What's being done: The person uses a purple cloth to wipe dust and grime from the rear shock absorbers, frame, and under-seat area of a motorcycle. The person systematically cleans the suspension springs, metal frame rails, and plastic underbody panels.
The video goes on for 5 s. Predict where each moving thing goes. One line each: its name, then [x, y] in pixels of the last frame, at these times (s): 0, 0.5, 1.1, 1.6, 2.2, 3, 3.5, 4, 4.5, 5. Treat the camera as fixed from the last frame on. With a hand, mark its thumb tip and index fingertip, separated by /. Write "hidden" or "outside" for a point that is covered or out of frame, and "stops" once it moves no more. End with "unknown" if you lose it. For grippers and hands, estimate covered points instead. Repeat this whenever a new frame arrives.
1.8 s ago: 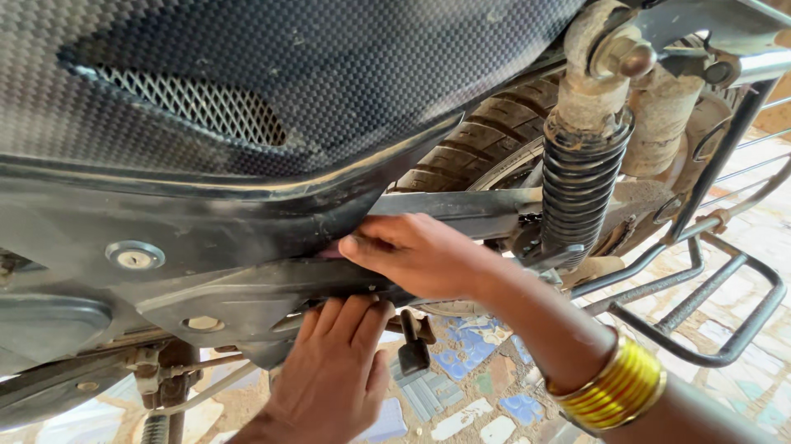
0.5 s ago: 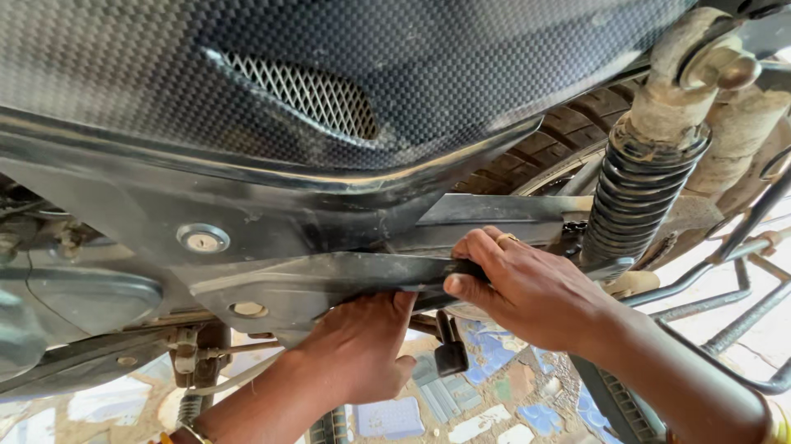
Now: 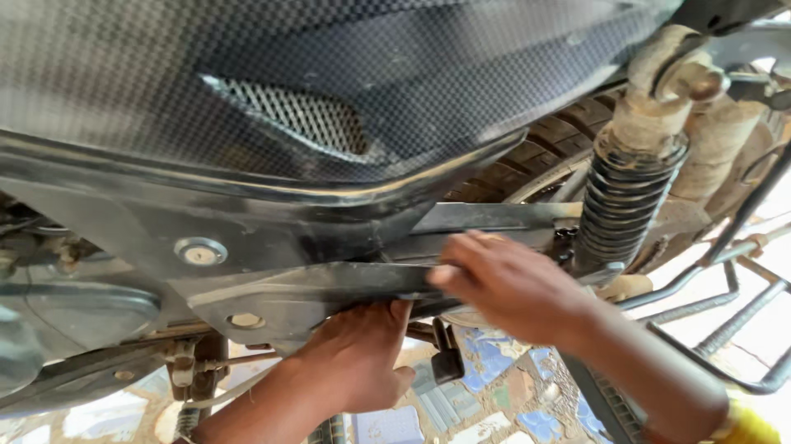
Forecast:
purple cloth: hidden hidden [432, 255] [390, 253] [420, 236] [475, 233] [439, 252] [557, 263] hidden hidden
left hand: [408, 372]/[396, 296] [405, 376]/[390, 306] [411, 368]/[401, 276] [418, 375]/[400, 279] [427, 368]/[409, 298] [382, 360]/[360, 284] [413, 319]/[409, 305] [423, 328]/[411, 304] [428, 336]/[410, 301] [432, 350]/[405, 278]
right hand: [421, 270]/[434, 259] [407, 284]/[424, 250] [473, 265]/[436, 246] [446, 264]/[401, 248] [448, 282]/[413, 242] [474, 277]/[475, 265] [448, 277]/[448, 264] [558, 282]/[553, 273] [521, 251]/[521, 259] [491, 236]/[500, 253]

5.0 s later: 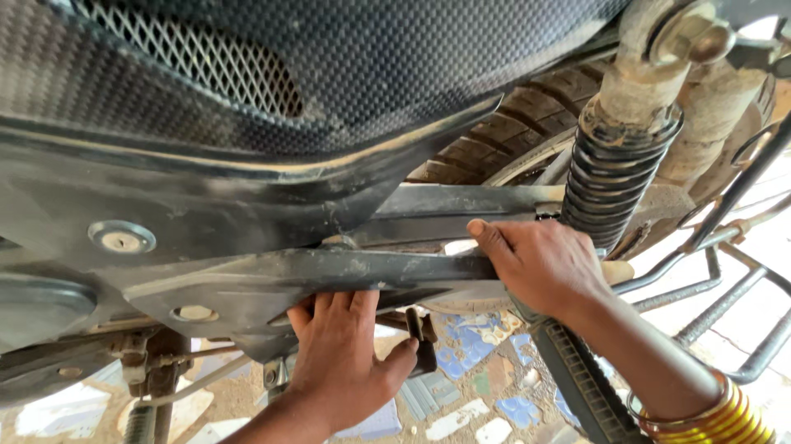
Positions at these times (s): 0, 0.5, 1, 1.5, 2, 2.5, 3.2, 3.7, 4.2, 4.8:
purple cloth: hidden hidden hidden hidden hidden hidden [511, 224] [512, 236] [505, 235] [498, 234]
left hand: [411, 347]/[383, 270] [414, 351]/[386, 268] [411, 381]/[375, 276] [405, 383]/[371, 288] [405, 382]/[370, 279] [399, 383]/[367, 276] [403, 379]/[366, 273] stops
right hand: [474, 226]/[484, 244] [487, 230]/[500, 253] [483, 228]/[499, 245] [464, 246]/[473, 258] [483, 241]/[483, 232] [502, 242]/[497, 244] [509, 208]/[513, 207] [481, 243]/[486, 243] [491, 238]/[496, 238] [499, 238]/[483, 232]

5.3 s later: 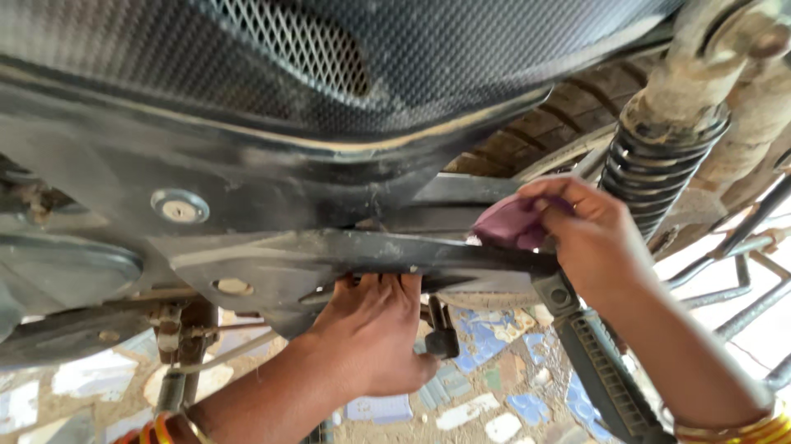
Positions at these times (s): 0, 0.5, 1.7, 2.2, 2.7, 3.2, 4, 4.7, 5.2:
purple cloth: [513, 222] [517, 227] [438, 254] [439, 249] [455, 240] [417, 234] [448, 242] [411, 226] [408, 227]
left hand: [427, 363]/[397, 258] [425, 366]/[398, 263] [424, 369]/[399, 273] [427, 364]/[404, 257] [440, 316]/[416, 297] [433, 300]/[426, 277] [409, 322]/[397, 266] [420, 322]/[403, 259] [409, 318]/[403, 272]
right hand: [537, 207]/[519, 197] [526, 216]/[505, 214] [451, 261]/[427, 234] [441, 239]/[428, 236] [463, 239]/[436, 250] [432, 243]/[420, 253] [437, 238]/[457, 242] [435, 232]/[444, 249] [441, 239]/[438, 235]

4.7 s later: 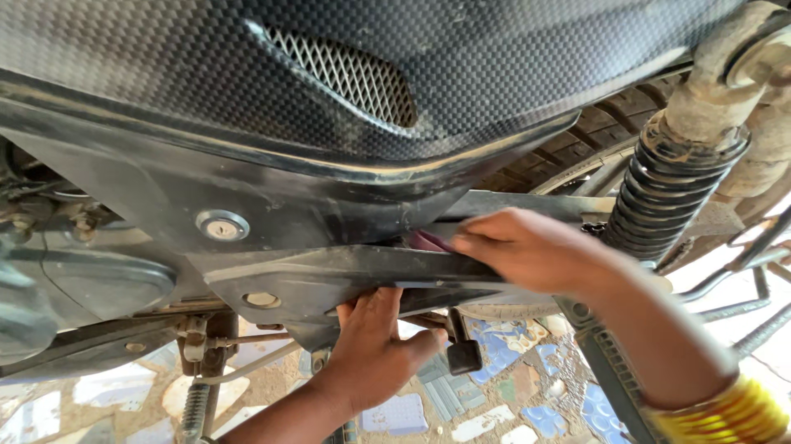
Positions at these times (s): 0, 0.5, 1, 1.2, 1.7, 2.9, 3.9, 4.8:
purple cloth: [428, 242] [426, 244] [454, 257] [453, 258] [408, 275] [401, 320] [465, 317] [480, 323]
left hand: [438, 337]/[420, 274] [428, 333]/[420, 287] [423, 336]/[412, 290] [428, 318]/[410, 288] [414, 310]/[425, 307] [400, 333]/[400, 313] [436, 286]/[458, 236] [450, 286]/[474, 238]
right hand: [452, 248]/[460, 265] [459, 256]/[455, 252] [507, 239]/[491, 227] [486, 264]/[475, 248] [424, 302]/[442, 284] [416, 325]/[398, 330] [458, 299]/[456, 301] [448, 309]/[445, 323]

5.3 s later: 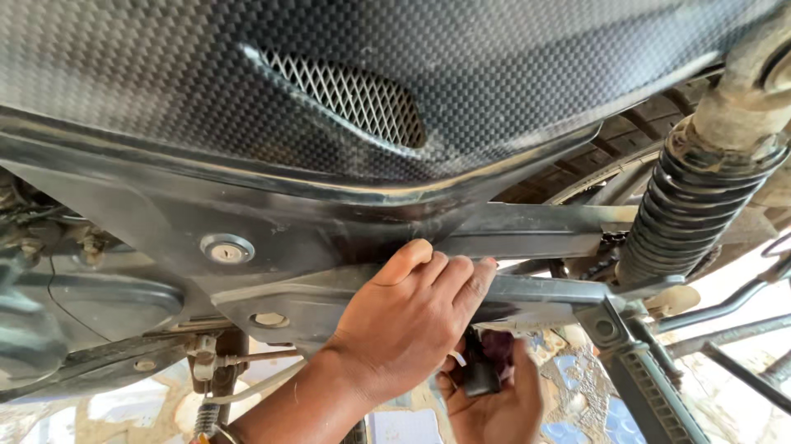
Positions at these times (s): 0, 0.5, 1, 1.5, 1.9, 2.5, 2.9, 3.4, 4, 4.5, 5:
purple cloth: [497, 348] [465, 366] [470, 371] [475, 377] [473, 373] [435, 354] [425, 341] hidden hidden [417, 335] [412, 317]
left hand: [458, 307]/[485, 257] [456, 310]/[484, 263] [454, 309]/[479, 263] [459, 313]/[482, 261] [461, 329]/[491, 276] [376, 379]/[422, 321] [395, 380]/[420, 306] [412, 383]/[415, 307] [415, 367]/[417, 312] [398, 355]/[416, 321] [408, 360]/[413, 298]
right hand: [520, 345]/[487, 341] [449, 361]/[456, 352] [448, 371]/[474, 350] [469, 347]/[479, 350] [452, 354]/[485, 350] [457, 333]/[444, 321] [449, 331]/[439, 315] [429, 325]/[397, 324] [425, 330]/[439, 340] [414, 343]/[429, 319] [419, 327]/[431, 314]

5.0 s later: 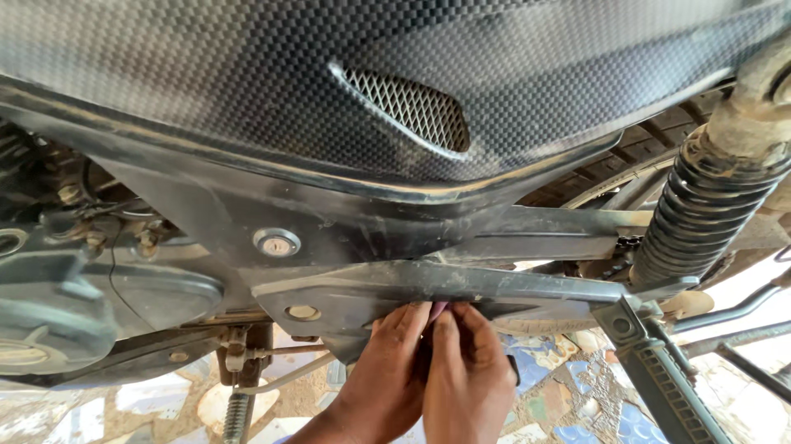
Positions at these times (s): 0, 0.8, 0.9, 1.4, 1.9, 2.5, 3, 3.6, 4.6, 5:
purple cloth: [439, 310] [473, 252] [471, 253] [476, 256] [472, 257] [466, 259] [433, 319] [460, 321] [446, 298] [464, 345]
left hand: [438, 349]/[442, 290] [434, 345]/[426, 309] [431, 344]/[428, 315] [455, 348]/[454, 298] [390, 297]/[406, 270] [385, 305]/[401, 279] [372, 313]/[391, 278] [333, 323]/[354, 275] [344, 328]/[357, 271] [395, 340]/[410, 276]
right hand: [446, 319]/[456, 307] [472, 322]/[455, 288] [475, 324]/[458, 291] [479, 328]/[468, 304] [381, 312]/[382, 292] [451, 309]/[450, 284] [446, 317]/[447, 311] [470, 316]/[475, 305] [462, 284]/[467, 263] [476, 250]/[485, 257]

